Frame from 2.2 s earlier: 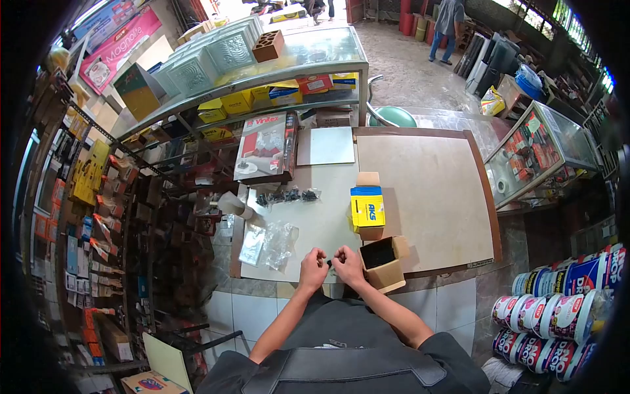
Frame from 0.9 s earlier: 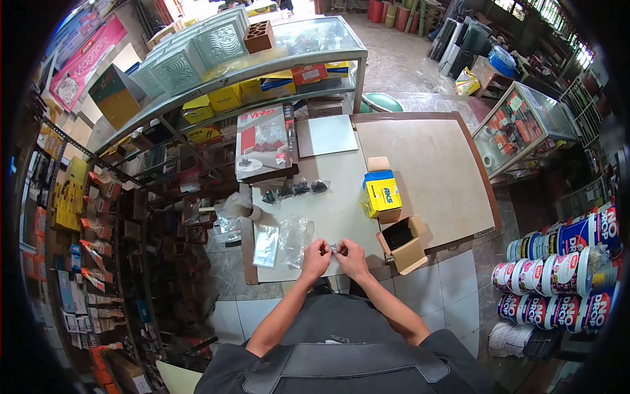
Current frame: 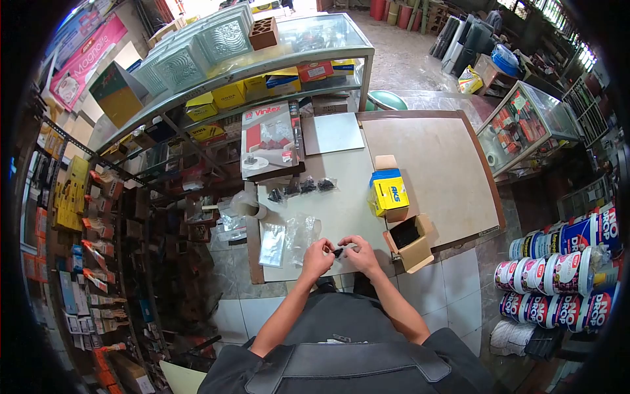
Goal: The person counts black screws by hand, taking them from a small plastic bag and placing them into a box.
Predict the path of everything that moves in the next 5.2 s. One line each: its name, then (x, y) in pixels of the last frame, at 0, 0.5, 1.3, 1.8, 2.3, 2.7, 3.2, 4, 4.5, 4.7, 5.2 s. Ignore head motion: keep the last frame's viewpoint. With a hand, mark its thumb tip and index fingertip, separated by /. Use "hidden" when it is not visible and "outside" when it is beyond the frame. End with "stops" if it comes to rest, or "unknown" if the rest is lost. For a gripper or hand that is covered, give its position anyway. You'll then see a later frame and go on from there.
small clear bag of black screws: (339, 252) (336, 250) (343, 231) (338, 239) (331, 232) (340, 226) (334, 229) (328, 243) (333, 240) (336, 236) (339, 236)
left hand: (331, 254)/(331, 250) (330, 250)/(329, 244) (334, 233)/(332, 230) (328, 226)/(325, 221) (327, 225)/(323, 218) (330, 228)/(332, 222) (327, 221)/(331, 219) (326, 230)/(323, 216) (328, 232)/(326, 229) (328, 233)/(326, 230) (332, 236)/(328, 232)
right hand: (347, 251)/(343, 243) (345, 250)/(345, 243) (353, 224)/(351, 219) (340, 224)/(339, 218) (343, 214)/(339, 201) (344, 199)/(343, 199) (336, 205)/(332, 207) (348, 213)/(340, 213) (348, 225)/(342, 224) (348, 226)/(345, 222) (343, 231)/(341, 222)

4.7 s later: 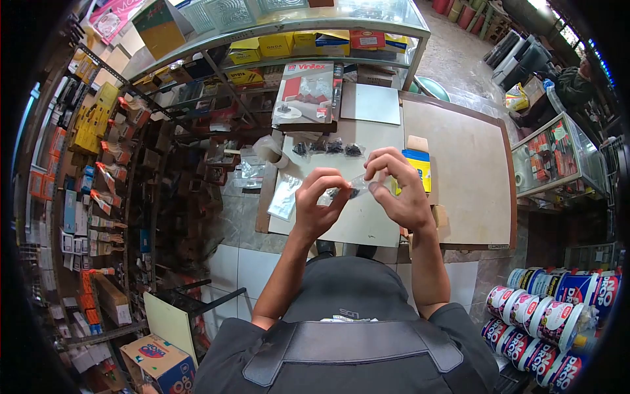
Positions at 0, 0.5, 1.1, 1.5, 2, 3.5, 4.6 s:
small clear bag of black screws: (354, 191) (357, 193) (358, 199) (357, 197) (351, 194) (350, 207) (348, 213)
right hand: (370, 184)/(368, 178) (363, 188)/(363, 179) (363, 191)/(361, 184) (364, 191)/(361, 183) (383, 185)/(377, 166) (370, 190)/(369, 184) (363, 200)/(362, 191)

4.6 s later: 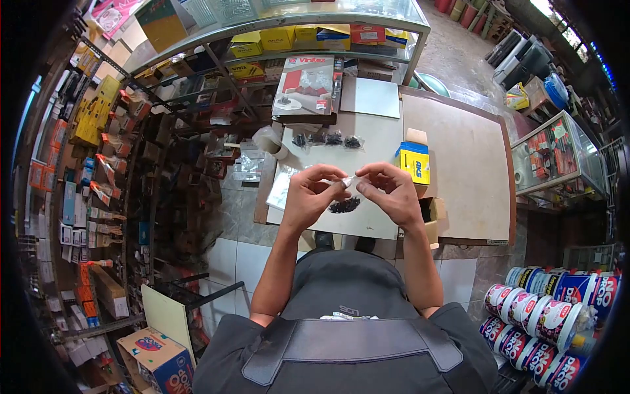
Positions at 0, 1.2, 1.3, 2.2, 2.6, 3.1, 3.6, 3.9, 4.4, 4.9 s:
small clear bag of black screws: (345, 199) (347, 190) (348, 190) (339, 185) (344, 182) (343, 182) (339, 183) (347, 182) stops
left hand: (342, 182)/(344, 175) (346, 184)/(346, 175) (345, 182)/(346, 175) (331, 177)/(335, 176) (334, 171)/(334, 161) (335, 178)/(337, 174) (333, 178)/(335, 165) (338, 182)/(344, 172) (337, 179)/(341, 173) (340, 178)/(341, 167)
right hand: (361, 185)/(359, 177) (357, 183)/(358, 174) (357, 185)/(357, 175) (352, 175)/(350, 165) (351, 171)/(351, 167) (353, 178)/(349, 170) (355, 177)/(350, 170) (360, 176)/(354, 171) (359, 178)/(356, 178) (363, 184)/(357, 170)

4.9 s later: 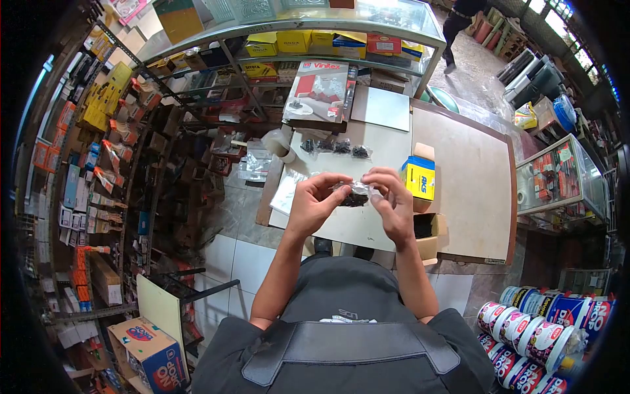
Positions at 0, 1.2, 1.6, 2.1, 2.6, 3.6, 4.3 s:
small clear bag of black screws: (355, 196) (366, 176) (369, 176) (360, 180) (369, 175) (368, 166) (376, 157)
left hand: (348, 190)/(350, 179) (363, 200)/(357, 175) (367, 192)/(367, 172) (347, 175)/(359, 171) (359, 172)/(359, 158) (359, 162)/(362, 165) (373, 160)/(370, 155)
right hand: (370, 197)/(366, 184) (375, 177)/(374, 174) (379, 175)/(376, 166) (366, 182)/(364, 171) (372, 174)/(372, 170) (374, 169)/(374, 163) (384, 158)/(383, 155)

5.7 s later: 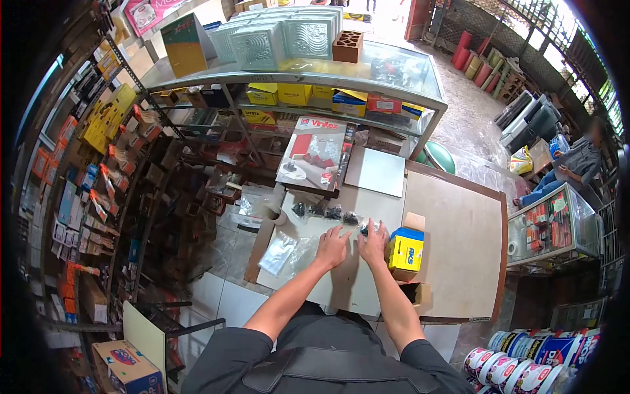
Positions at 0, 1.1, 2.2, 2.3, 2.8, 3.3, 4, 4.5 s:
empty clear plastic bag: (303, 256) (299, 270) (288, 272) (288, 273) (289, 272) (290, 275) (304, 270) (308, 271)
left hand: (344, 248)/(349, 232) (290, 284)/(281, 280) (266, 269)/(268, 268) (267, 269)/(268, 268) (265, 265)/(266, 266) (268, 266)/(269, 267) (301, 286)/(300, 281) (303, 288)/(301, 284)
right hand: (360, 236)/(371, 218) (313, 265)/(319, 250) (306, 267)/(305, 265) (301, 266)/(300, 267) (313, 257)/(308, 265) (311, 275)/(309, 275) (308, 284)/(307, 277) (312, 286)/(309, 282)

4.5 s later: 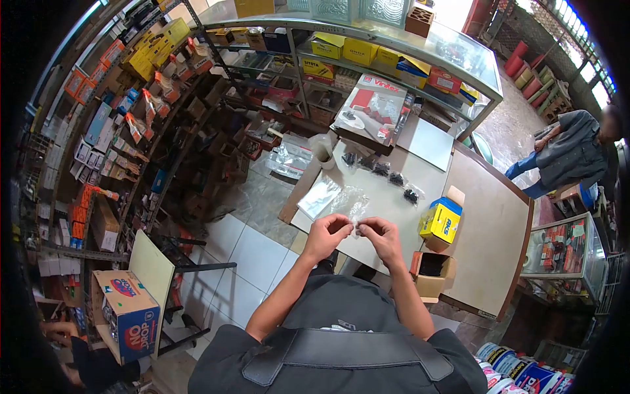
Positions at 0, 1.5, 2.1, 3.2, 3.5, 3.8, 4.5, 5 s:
empty clear plastic bag: (358, 212) (359, 217) (366, 225) (364, 211) (367, 204) (365, 208) (366, 201) (364, 203)
left hand: (352, 227)/(350, 224) (354, 222)/(352, 216) (359, 226)/(358, 229) (354, 217)/(347, 207) (362, 222)/(357, 216) (360, 222)/(355, 217) (352, 220)/(361, 214) (357, 213)/(349, 211)
right hand: (361, 227)/(358, 223) (368, 229)/(373, 226) (378, 224)/(374, 225) (358, 224)/(370, 209) (371, 219)/(382, 211) (374, 222)/(380, 218) (370, 219)/(372, 217) (372, 209)/(381, 216)

